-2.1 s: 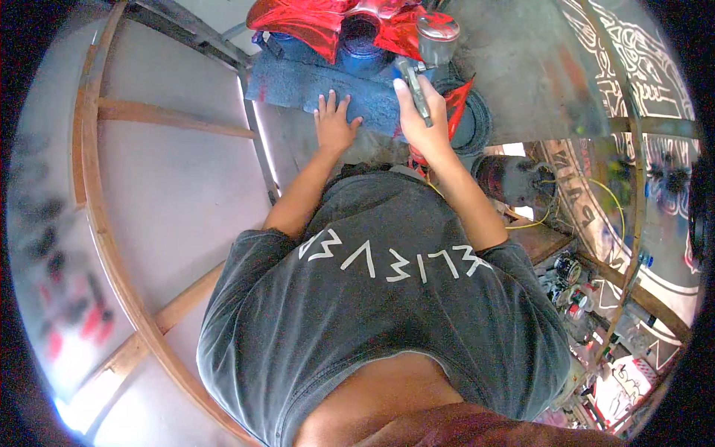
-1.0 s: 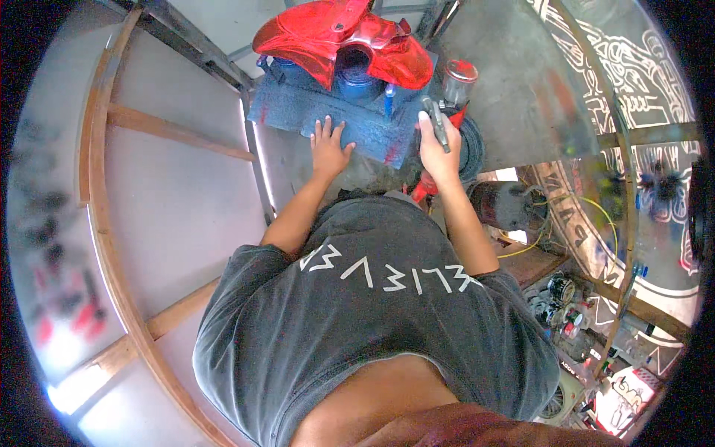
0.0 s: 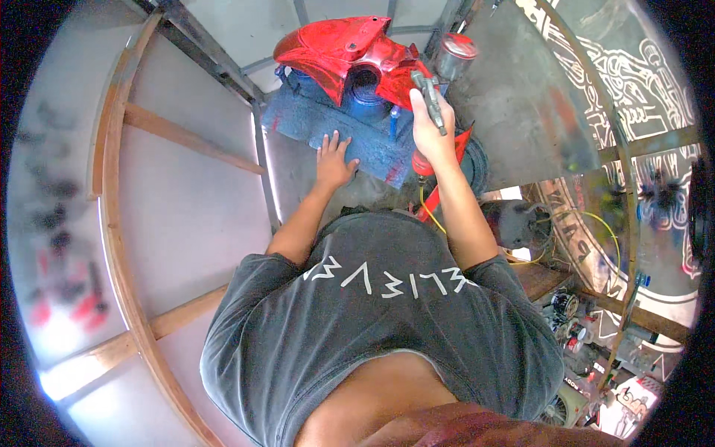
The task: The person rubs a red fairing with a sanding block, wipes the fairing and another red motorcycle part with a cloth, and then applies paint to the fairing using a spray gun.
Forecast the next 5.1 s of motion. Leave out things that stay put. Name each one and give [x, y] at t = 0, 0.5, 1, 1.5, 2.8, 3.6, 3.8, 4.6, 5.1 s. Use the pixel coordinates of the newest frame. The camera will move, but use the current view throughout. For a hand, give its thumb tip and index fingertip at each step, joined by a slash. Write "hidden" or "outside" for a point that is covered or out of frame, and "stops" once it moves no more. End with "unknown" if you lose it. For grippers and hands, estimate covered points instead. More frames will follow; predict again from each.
metal spray gun with paint cup: [431, 89] [437, 94] [437, 104] [409, 107] [436, 96] [444, 88] [428, 92] stops
left hand: [356, 162]/[348, 138] [351, 162]/[345, 137] [341, 162]/[335, 142] [353, 174]/[343, 153] [363, 175]/[357, 153] [359, 171]/[349, 149] [359, 171]/[350, 149] [365, 170]/[354, 149] [367, 171]/[355, 150]
right hand: [412, 93]/[413, 93] [419, 96]/[416, 98] [417, 109]/[417, 117] [390, 114]/[391, 115] [418, 97]/[415, 99] [428, 90]/[425, 100] [413, 97]/[414, 112] [417, 96]/[415, 108] [417, 93]/[418, 104]

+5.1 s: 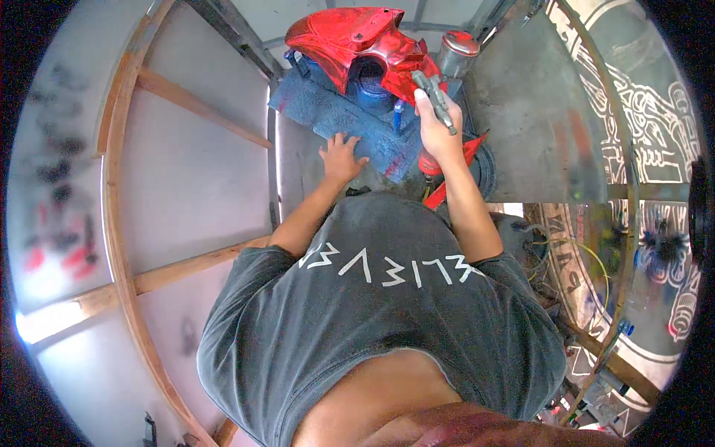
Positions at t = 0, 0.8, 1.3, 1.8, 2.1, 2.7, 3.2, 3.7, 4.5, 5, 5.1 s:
metal spray gun with paint cup: [433, 89] [470, 89] [450, 98] [425, 92] [403, 98] [403, 96] [397, 95] [381, 104] [388, 96] [370, 102] [373, 100]
glossy red motorcycle fairing: [361, 42] [370, 43] [368, 54] [358, 65] [349, 71] [346, 71] stops
left hand: [366, 162]/[357, 139] [371, 160]/[360, 138] [349, 162]/[340, 140] [355, 165]/[330, 141] [347, 166]/[321, 139] [335, 162]/[314, 140] [330, 160]/[311, 138] stops
right hand: [419, 92]/[419, 102] [453, 89]/[449, 96] [435, 105]/[433, 105] [410, 100]/[403, 93] [393, 106]/[385, 100] [387, 100]/[382, 98] [378, 100]/[376, 94] [362, 110]/[362, 107] [367, 99]/[368, 97] [353, 108]/[358, 107] [353, 105]/[359, 105]

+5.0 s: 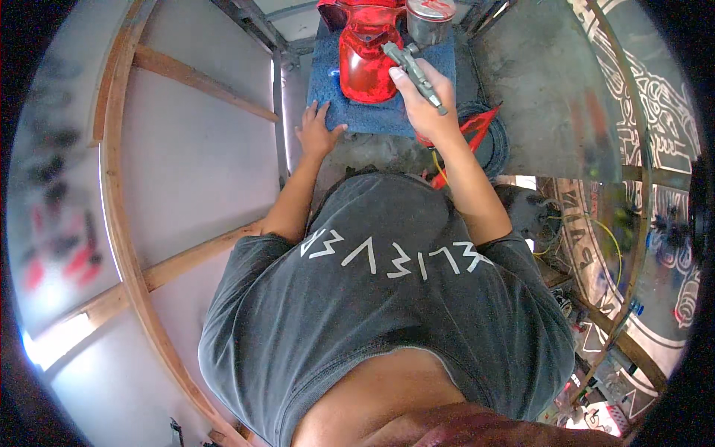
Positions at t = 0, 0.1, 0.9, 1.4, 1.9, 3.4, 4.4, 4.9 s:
metal spray gun with paint cup: [411, 66] [414, 64] [406, 69] [410, 67] [410, 65] [427, 66] [419, 76] [426, 69]
right hand: [394, 71]/[397, 71] [395, 69]/[398, 69] [386, 76]/[392, 77] [389, 71]/[389, 69] [392, 72]/[393, 66] [412, 73]/[407, 75] [406, 88]/[401, 86] [412, 76]/[407, 80]

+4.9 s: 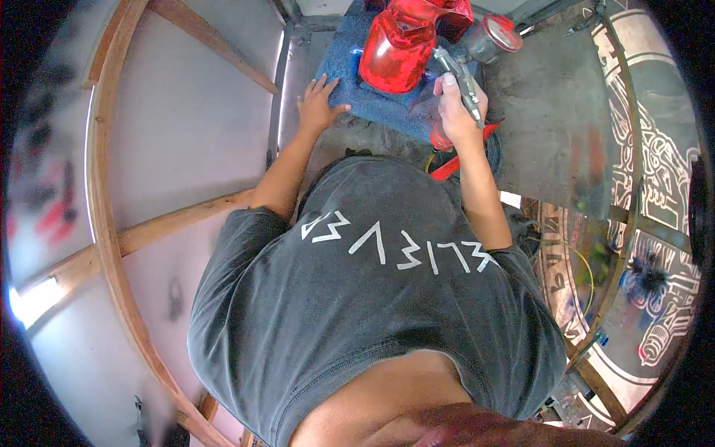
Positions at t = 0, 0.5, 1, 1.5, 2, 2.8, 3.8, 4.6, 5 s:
metal spray gun with paint cup: [460, 74] [454, 66] [452, 67] [497, 99] [494, 103] [489, 103] [506, 97] [544, 110] [518, 73]
blue cloth-covered turntable board: [400, 76] [400, 76] [400, 76] [399, 77] [400, 77] [405, 69] [406, 61] [406, 61] [400, 62]
glossy red motorcycle fairing: [407, 29] [407, 29] [407, 29] [406, 28] [413, 31] [411, 21] [436, 8] [440, 12] [432, 12]
right hand: [445, 77]/[438, 80] [436, 70]/[435, 73] [435, 69]/[433, 70] [478, 98]/[472, 102] [479, 108]/[468, 106] [476, 112]/[468, 108] [495, 105]/[485, 106] [535, 120]/[522, 117] [506, 70]/[494, 77]

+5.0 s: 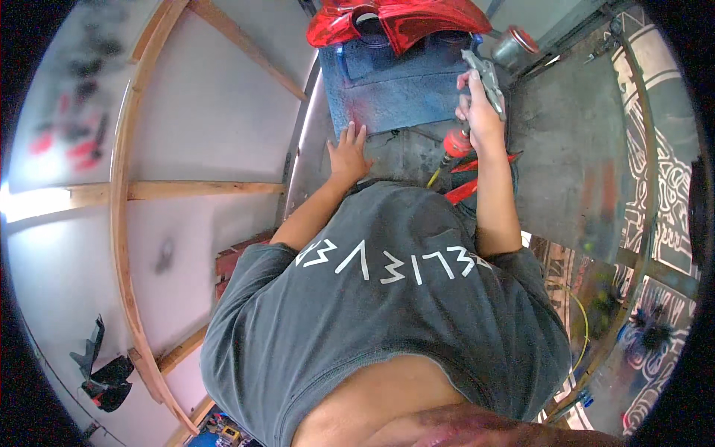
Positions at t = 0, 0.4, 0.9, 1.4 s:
metal spray gun with paint cup: [488, 74] [463, 57] [474, 62] [449, 59]
right hand: [473, 71]/[462, 79] [445, 54]/[439, 62] [458, 58]/[451, 66] [432, 57]/[427, 67]

